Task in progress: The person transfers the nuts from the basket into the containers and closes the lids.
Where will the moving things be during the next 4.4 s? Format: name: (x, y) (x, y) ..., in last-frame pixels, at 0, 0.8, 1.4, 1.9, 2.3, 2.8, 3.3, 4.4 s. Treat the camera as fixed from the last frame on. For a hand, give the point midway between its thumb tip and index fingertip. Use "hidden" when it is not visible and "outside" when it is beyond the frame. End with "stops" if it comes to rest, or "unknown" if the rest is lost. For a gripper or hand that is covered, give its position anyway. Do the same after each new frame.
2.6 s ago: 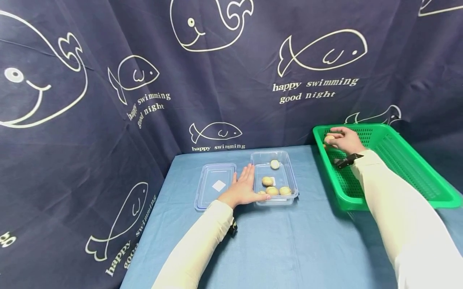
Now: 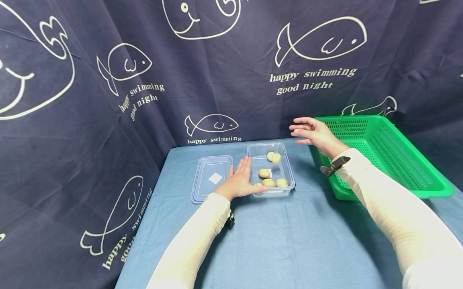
golden brown nut: (322, 140) (322, 140) (322, 140) hidden hidden hidden (322, 135) (304, 128)
right hand: (298, 126) (327, 119) (329, 128) (325, 135) (327, 138) (327, 144) (325, 134) (310, 124)

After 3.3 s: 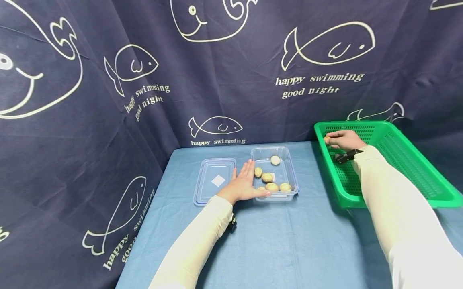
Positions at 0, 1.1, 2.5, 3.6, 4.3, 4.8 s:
golden brown nut: (327, 140) (309, 132) (266, 182) stops
left hand: (266, 176) (267, 177) (267, 177) (226, 163) (199, 160) (199, 162)
right hand: (330, 138) (315, 128) (292, 141) (265, 138) (240, 153) (235, 162)

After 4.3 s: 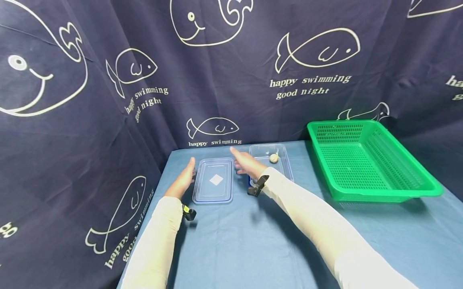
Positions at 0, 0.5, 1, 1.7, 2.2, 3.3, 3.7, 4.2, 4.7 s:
clear plastic lid with blue rim: (215, 180) (214, 180) (214, 177) (219, 155) (230, 141) (249, 127) (259, 128) (266, 136) (271, 150)
left hand: (197, 160) (197, 161) (192, 159) (193, 140) (205, 126) (236, 124) (239, 129) (246, 141) (254, 158)
right hand: (237, 152) (232, 161) (236, 154) (242, 136) (254, 121) (274, 119) (280, 123) (289, 138) (295, 156)

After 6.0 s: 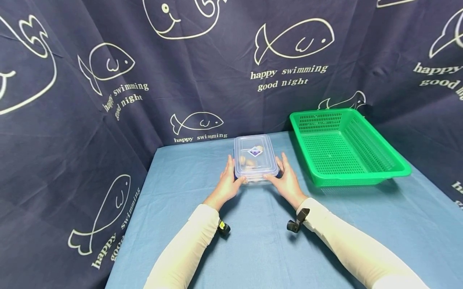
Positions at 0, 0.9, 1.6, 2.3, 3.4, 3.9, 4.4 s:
left hand: (241, 166) (247, 147) (247, 148) (247, 148) (235, 158) (240, 159) (239, 159)
right hand: (279, 164) (269, 145) unknown

